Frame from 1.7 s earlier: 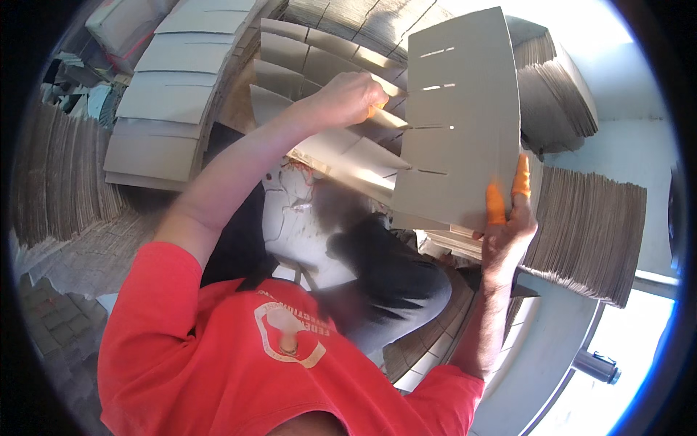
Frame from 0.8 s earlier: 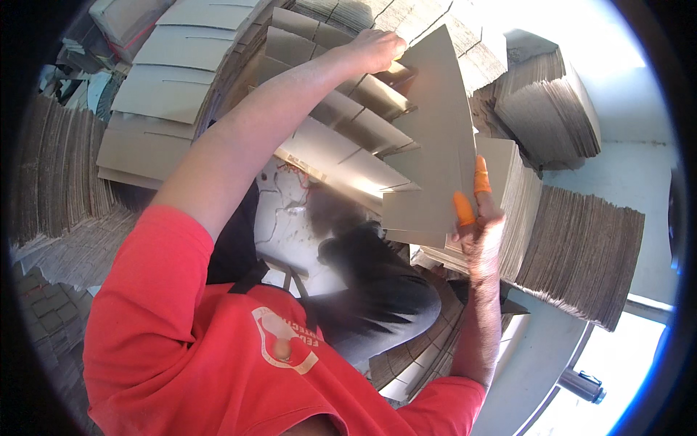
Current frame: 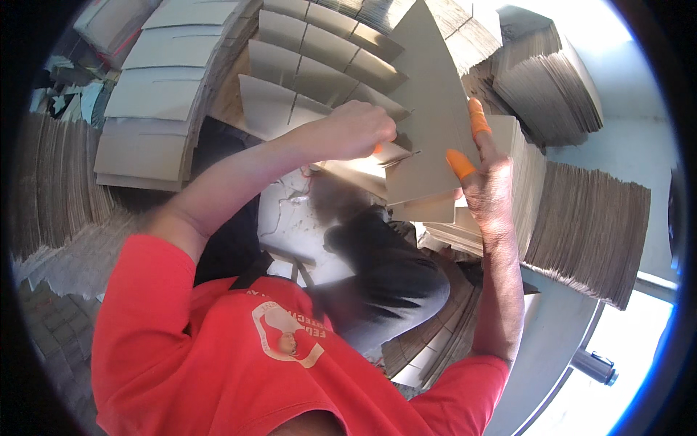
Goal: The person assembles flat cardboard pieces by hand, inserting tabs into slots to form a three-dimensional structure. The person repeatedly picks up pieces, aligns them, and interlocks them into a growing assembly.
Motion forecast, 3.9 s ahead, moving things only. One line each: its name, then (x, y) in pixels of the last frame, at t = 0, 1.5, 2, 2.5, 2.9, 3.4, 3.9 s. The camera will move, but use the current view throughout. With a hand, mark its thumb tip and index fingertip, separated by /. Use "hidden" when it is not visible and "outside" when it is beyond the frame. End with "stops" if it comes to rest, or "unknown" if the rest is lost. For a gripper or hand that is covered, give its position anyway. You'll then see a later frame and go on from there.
cardboard divider grid: (332, 87) (362, 102) (313, 63) (307, 63) (317, 64) (359, 95) (376, 111)
short slotted cardboard sheet: (433, 114) (410, 127) (386, 186) (383, 192) (381, 185) (416, 119) (412, 128)
short slotted cardboard sheet: (501, 147) (567, 143) (427, 73) (401, 78) (383, 74) (367, 94) (360, 110)
left hand: (372, 142)/(368, 140) (341, 118)/(346, 97) (337, 118)/(344, 115) (340, 117)/(345, 116) (337, 118)/(346, 113) (341, 117)/(344, 115) (312, 98)/(328, 70)
right hand: (459, 164)/(466, 106) (577, 211)/(592, 206) (479, 129)/(513, 97) (448, 126)/(477, 89) (404, 125)/(423, 89) (360, 158)/(367, 136) (496, 199)/(511, 199)

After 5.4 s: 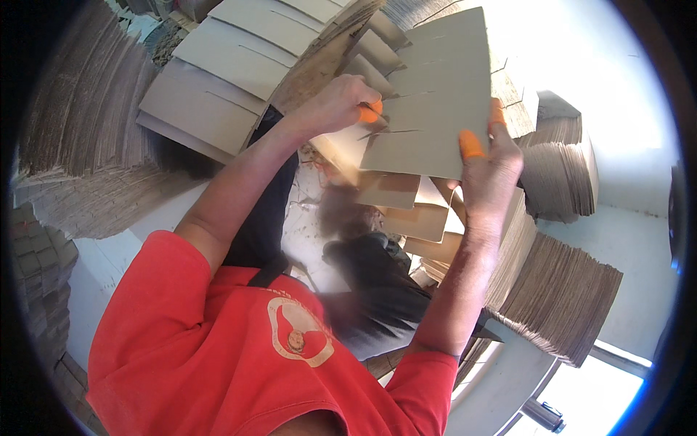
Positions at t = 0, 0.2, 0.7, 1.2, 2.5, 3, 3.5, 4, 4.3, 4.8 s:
cardboard divider grid: (368, 82) (377, 79) (413, 119) (439, 140) outside (274, 10) (278, 2) (282, 6) stops
short slotted cardboard sheet: (416, 220) (405, 221) (458, 158) (457, 159) hidden hidden hidden hidden hidden hidden
short slotted cardboard sheet: (389, 189) (390, 190) (435, 125) (425, 134) hidden hidden hidden hidden hidden hidden
short slotted cardboard sheet: (436, 104) (412, 100) (399, 103) (390, 116) hidden hidden hidden hidden hidden hidden
short slotted cardboard sheet: hidden (496, 228) (496, 228) (496, 228) (496, 228) (469, 215) (492, 215) (473, 211) (490, 216) (486, 220)
left hand: (368, 110)/(375, 109) (368, 110)/(381, 109) (373, 112)/(383, 111) (366, 113)/(420, 103) outside (348, 29)/(346, 27) (339, 27)/(328, 19) (393, 54)/(385, 37) (407, 83)/(403, 68) (431, 134)/(433, 119)
right hand: (467, 132)/(476, 110) (429, 126)/(437, 109) (381, 140)/(393, 120) (468, 169)/(481, 179) (515, 242)/(540, 247) (472, 236)/(496, 239) (481, 235)/(498, 244) (485, 224)/(496, 231) (505, 243)/(510, 241) (505, 244)/(502, 252)

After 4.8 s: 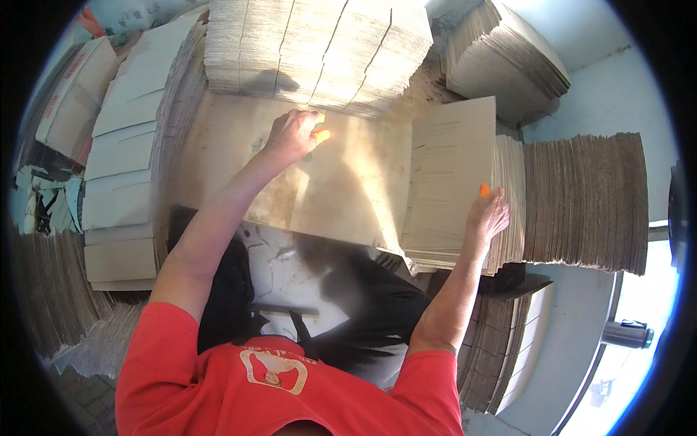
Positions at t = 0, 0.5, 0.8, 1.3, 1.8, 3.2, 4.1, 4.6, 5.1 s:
short slotted cardboard sheet: (452, 174) (575, 153) (562, 129) (495, 102) (499, 108) (464, 90) (475, 92) (477, 92) (478, 100)
long slotted cardboard strip: hidden hidden (320, 2) (323, 11) (314, 46) (314, 160) (321, 161) (319, 172) (324, 177)
long slotted cardboard strip: hidden hidden hidden hidden hidden (310, 4) (296, 44) (309, 66) (309, 81)
left hand: (326, 132)/(320, 115) (378, 40)/(381, 12) (351, 21)/(354, 14) (380, 30)/(396, 19) (364, 74)/(383, 56) (352, 23)/(355, 18) (356, 60)/(355, 53) (373, 106)/(380, 86) (388, 122)/(391, 107)
right hand: (488, 188)/(490, 198) (543, 198)/(544, 198) (547, 192)/(541, 182) (486, 173)/(478, 172) (476, 193)/(471, 184) (425, 177)/(422, 149) (438, 181)/(429, 173) (439, 172)/(432, 156) (468, 172)/(458, 165)

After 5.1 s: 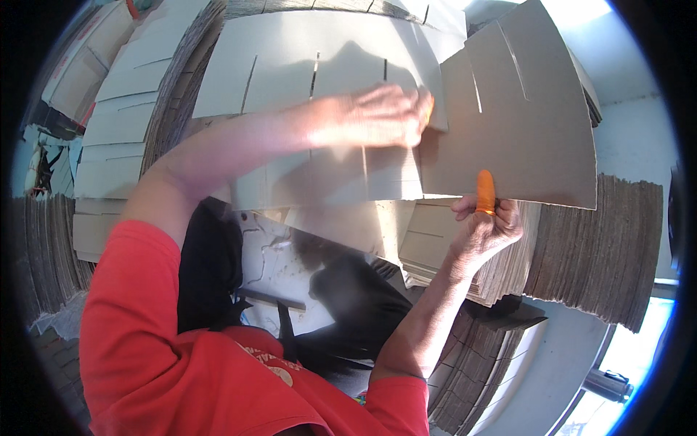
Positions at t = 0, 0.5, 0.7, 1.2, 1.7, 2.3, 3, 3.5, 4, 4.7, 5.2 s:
short slotted cardboard sheet: (512, 120) (495, 126) (484, 115) (474, 109) (485, 116) (479, 119) (467, 123) (473, 118) (476, 125) (438, 185) (407, 197)
long slotted cardboard strip: (327, 177) hidden hidden hidden hidden hidden hidden hidden hidden (303, 206) (315, 196)
long slotted cardboard strip: (327, 68) (329, 167) (321, 142) (312, 145) (317, 144) (316, 195) hidden hidden hidden (323, 168) (336, 162)
long slotted cardboard strip: hidden hidden outside outside (310, 8) (312, 97) (328, 146) (329, 142) (329, 167) (331, 139) (331, 129)
long slotted cardboard strip: hidden hidden hidden hidden hidden hidden (423, 12) (329, 10) (334, 41) (337, 110) (319, 97)
short slotted cardboard sheet: (430, 234) (430, 234) (430, 234) (430, 234) (430, 234) (430, 234) (430, 234) (430, 234) (430, 234) (450, 208) (457, 197)
left hand: (408, 125)/(414, 109) (426, 116)/(434, 64) (389, 9)/outside outside (396, 33)/(408, 21) (390, 158)/(401, 139) (390, 12)/outside (392, 30)/(404, 12) (405, 92)/(420, 78) (397, 93)/(392, 61) (303, 179)/(310, 150)
right hand: (487, 198)/(477, 187) (465, 200)/(459, 175) (456, 195)/(451, 166) (452, 188)/(441, 178) (461, 191)/(450, 186) (452, 179)/(455, 168) (454, 175)/(448, 182) (463, 177)/(451, 180) (455, 180)/(494, 158) (455, 97)/(447, 86) (485, 197)/(504, 191)

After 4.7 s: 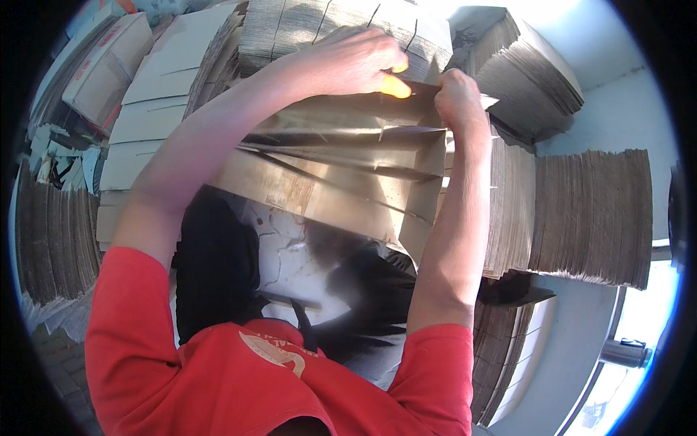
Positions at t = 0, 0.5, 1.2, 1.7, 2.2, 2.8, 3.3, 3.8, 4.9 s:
short slotted cardboard sheet: (438, 169) (412, 177) (419, 196) (419, 201) (388, 252) (398, 251) (395, 254) (402, 254) (419, 141)
long slotted cardboard strip: (321, 196) (334, 182) (331, 192) (322, 191) (288, 188) (285, 184) (291, 189) (299, 201) (310, 193)
long slotted cardboard strip: (338, 161) (350, 152) (349, 163) (349, 157) (305, 141) (292, 130) (275, 134) (302, 157) (319, 151)
long slotted cardboard strip: (343, 136) (344, 124) (323, 114) (313, 113) (307, 113) (298, 106) (285, 109) (322, 123) (324, 119)
long slotted cardboard strip: (348, 109) (333, 98) (318, 94) (314, 93) (299, 88) (295, 87) (285, 89) (263, 84) (285, 73)
short slotted cardboard sheet: (447, 185) (456, 175) (544, 164) (529, 178) (443, 159) (419, 151) (418, 154) (399, 151) (368, 152)
left hand: (397, 89)/(391, 65) (323, 168)/(328, 143) (417, 150)/(408, 141) (427, 130)/(418, 121) (332, 186)/(334, 182) (339, 181)/(340, 175) (328, 144)/(327, 144) (346, 94)/(338, 87) (332, 69)/(341, 64)
right hand: (444, 92)/(438, 84) (481, 178)/(497, 172) (538, 216)/(556, 206) (567, 239)/(588, 215) (503, 200)/(525, 160) (475, 184)/(499, 137) (475, 188)/(498, 142) (453, 169)/(461, 116) (388, 204)/(379, 172)

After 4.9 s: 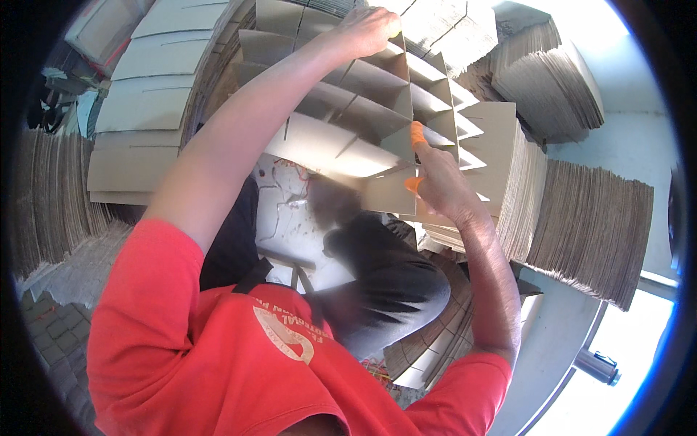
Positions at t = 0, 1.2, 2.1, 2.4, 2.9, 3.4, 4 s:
short slotted cardboard sheet: (452, 120) (427, 215) (409, 220) (438, 96) (446, 121) (450, 139) (453, 163)
long slotted cardboard strip: (332, 150) (327, 162) (294, 152) (291, 150) (290, 150) (319, 145) (342, 151)
long slotted cardboard strip: (348, 109) (330, 103) (301, 90) (301, 84) (300, 83) (331, 95) (350, 109)
long slotted cardboard strip: (359, 78) (334, 69) (296, 57) (298, 51) (298, 50) (326, 58) (351, 73)
long slotted cardboard strip: (327, 24) (336, 35) (297, 26) (296, 21) (297, 19) (322, 28) (357, 42)
short slotted cardboard sheet: (408, 120) (407, 137) (383, 207) (373, 206) (371, 199) (409, 123) (412, 136)
short slotted cardboard sheet: (490, 153) (504, 106) (402, 95) (379, 95) (366, 90) (358, 97) (357, 119)
left hand: (378, 30)/(388, 28) (321, 137)/(326, 132) (325, 133)/(331, 129) (326, 131)/(330, 131) (330, 130)/(331, 130) (320, 132)/(331, 130) (327, 128)/(332, 123)
right hand: (417, 175)/(412, 142) (538, 213)/(571, 177) (454, 180)/(462, 134) (415, 166)/(425, 128) (389, 163)/(405, 117) (361, 169)/(368, 131) (492, 205)/(507, 205)

